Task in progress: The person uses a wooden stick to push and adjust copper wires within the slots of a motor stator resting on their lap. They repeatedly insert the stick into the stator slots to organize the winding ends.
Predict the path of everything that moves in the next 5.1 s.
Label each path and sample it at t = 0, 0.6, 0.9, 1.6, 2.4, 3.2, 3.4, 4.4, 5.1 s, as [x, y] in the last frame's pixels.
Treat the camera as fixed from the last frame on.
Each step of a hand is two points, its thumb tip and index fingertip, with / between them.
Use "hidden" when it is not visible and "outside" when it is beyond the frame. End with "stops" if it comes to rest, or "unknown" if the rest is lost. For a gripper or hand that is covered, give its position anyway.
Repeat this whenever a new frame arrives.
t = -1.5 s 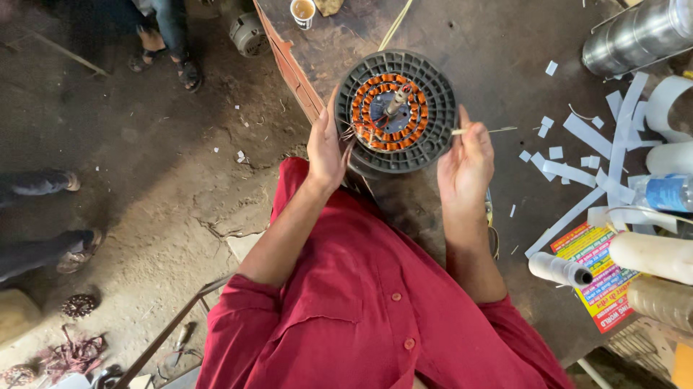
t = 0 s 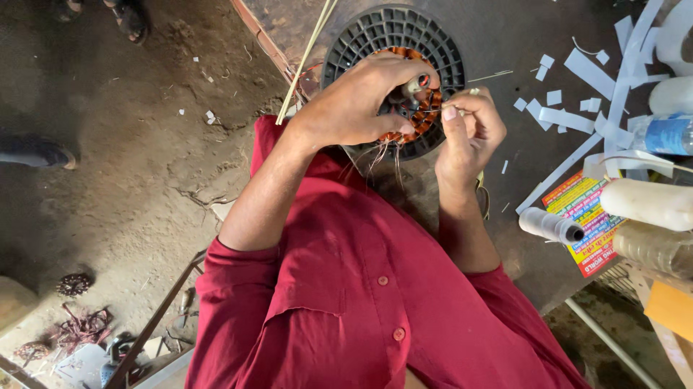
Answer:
short cream stick-like sleeve: [472, 92] [446, 128] [472, 83] [497, 81] [479, 76] [436, 99] [431, 103] [413, 120] [411, 119]
left hand: [408, 131]/[427, 88] [419, 102]/[430, 79] [407, 110]/[438, 83] [436, 90]/[438, 81] [435, 94]/[436, 88] [421, 107]/[429, 69] [413, 111]/[426, 78] [396, 111]/[399, 107] [402, 119]/[398, 108]
right hand: [446, 109]/[448, 110] [412, 129]/[417, 126] [435, 97]/[440, 95] [513, 72]/[496, 80] [477, 82]/[491, 59] [422, 101]/[444, 84] [441, 102]/[451, 95] [437, 110]/[443, 97] [449, 106]/[455, 90]

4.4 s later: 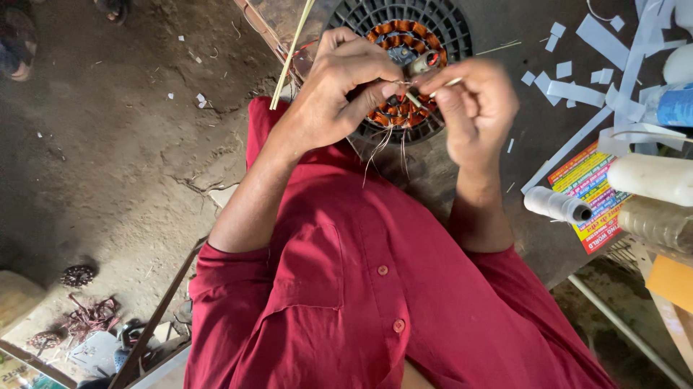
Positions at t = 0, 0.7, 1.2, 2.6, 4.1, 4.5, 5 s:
short cream stick-like sleeve: [450, 83] [450, 79] [455, 60] [430, 97] hidden hidden hidden
left hand: [394, 91]/[397, 86] [400, 99]/[396, 87] [421, 98]/[416, 93] [394, 101]/[406, 85] [385, 115]/[401, 101] [396, 105]/[407, 94] [419, 116]/[420, 101]
right hand: [439, 89]/[446, 73] [452, 83]/[459, 65] [444, 75]/[444, 77] [419, 96]/[434, 91] [418, 124]/[413, 115] [408, 132]/[410, 123] [420, 113]/[428, 105]

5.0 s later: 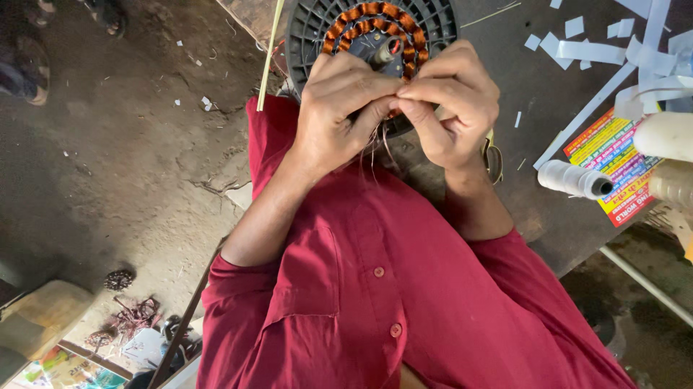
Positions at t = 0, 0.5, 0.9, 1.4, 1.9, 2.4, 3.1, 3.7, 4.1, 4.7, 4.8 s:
motor stator with copper windings: [375, 52] [372, 60] [365, 63] [367, 62] [369, 64] [372, 67] [369, 70] [375, 69] [355, 65] [367, 68] [367, 68]
round black ribbed plastic base: [372, 48] [372, 48] [372, 48] [372, 48] [372, 48] [372, 48] [372, 48] [372, 48] [349, 63] [362, 66] [362, 66]
short cream stick-like sleeve: hidden hidden [504, 162] [445, 64] [441, 68] [435, 82] [432, 80] [393, 83] [363, 85] [376, 86] [376, 86]
left hand: [401, 103]/[399, 87] [401, 96]/[396, 90] [392, 101]/[391, 94] [397, 107]/[396, 95] [398, 108]/[395, 98] [400, 104]/[397, 90] [394, 102]/[393, 79] [398, 114]/[401, 91] [403, 158]/[413, 119] [476, 224]/[492, 154] [471, 220]/[493, 139]
right hand: [400, 101]/[409, 89] [514, 375]/outside [515, 171]/[541, 146] [445, 69]/[450, 50] [440, 73]/[443, 52] [428, 87]/[441, 71] [419, 85]/[432, 76] [391, 86]/[400, 74] [450, 94]/[481, 63] [468, 154]/[531, 103] [465, 140]/[523, 96]

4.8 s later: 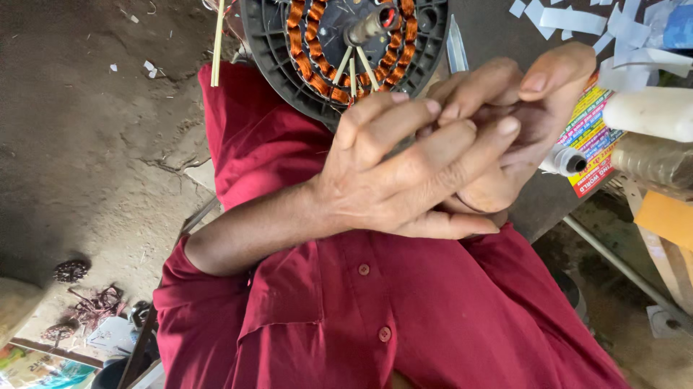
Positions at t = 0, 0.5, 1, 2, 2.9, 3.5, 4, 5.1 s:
motor stator with copper windings: [352, 39] [352, 39] [352, 39] [364, 48] [365, 33] [474, 81] [446, 26] [346, 28]
round black ribbed plastic base: [345, 35] [345, 35] [345, 35] [361, 42] [353, 16] stops
left hand: [468, 219]/[502, 133] [427, 209]/[435, 157] [450, 207]/[452, 198] [337, 85]/outside [384, 90]/[385, 79] [465, 149]/[468, 133] [462, 73]/[471, 55] [386, 83]/[387, 67]
right hand: [466, 131]/[533, 80] [441, 167]/[496, 82] [426, 165]/[483, 98] [407, 134]/[467, 59] [465, 110]/[480, 77] [502, 167]/[517, 134] outside [415, 76]/[414, 42]

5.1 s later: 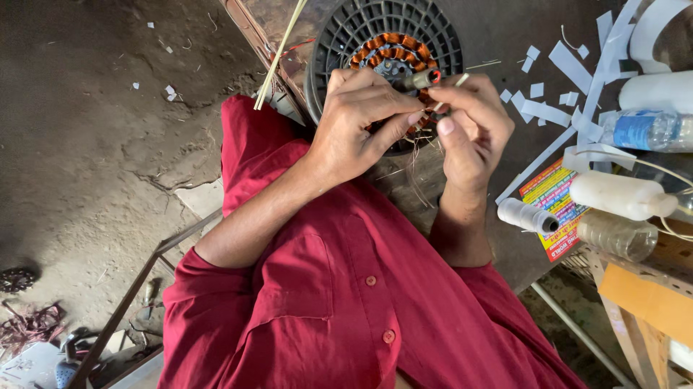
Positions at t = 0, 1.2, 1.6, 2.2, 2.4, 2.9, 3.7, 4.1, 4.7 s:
motor stator with copper windings: [392, 80] [394, 83] [392, 83] [392, 83] [391, 83] [393, 87] [406, 90] [400, 93] [391, 92]
short cream stick-like sleeve: [452, 92] [455, 97] [456, 103] [440, 116] [439, 118] [429, 118] [429, 115] [429, 115] [430, 121]
left hand: [415, 121]/[417, 110] [416, 130]/[418, 119] [419, 130]/[420, 118] [422, 131]/[421, 114] [426, 131]/[413, 111] [412, 125]/[409, 109] [388, 144]/[380, 145] [393, 154]/[408, 143] [401, 151]/[431, 130]
right hand: [438, 118]/[440, 96] [456, 105]/[470, 75] [456, 111]/[475, 79] [450, 118]/[459, 109] [438, 121]/[448, 112] [420, 114]/[433, 110] [475, 122]/[477, 105] [434, 138]/[443, 134] [435, 135]/[440, 137]

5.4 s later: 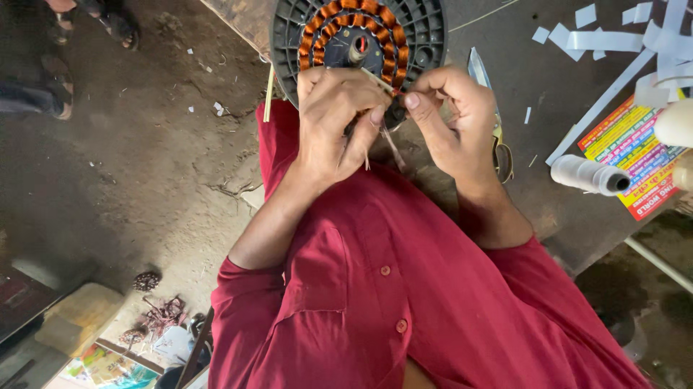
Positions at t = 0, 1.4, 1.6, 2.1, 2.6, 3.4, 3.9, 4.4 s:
left hand: [382, 107]/[379, 102] [399, 101]/[398, 88] [401, 98]/[398, 83] [390, 101]/[396, 84] [395, 104]/[396, 90] [393, 102]/[392, 76] [384, 108]/[392, 86] [404, 107]/[406, 93]
right hand: [408, 95]/[413, 96] [431, 106]/[436, 91] [430, 111]/[432, 104] [424, 84]/[432, 85] [428, 75]/[441, 81] [430, 77]/[440, 78] [433, 107]/[445, 104] [431, 108]/[444, 104]

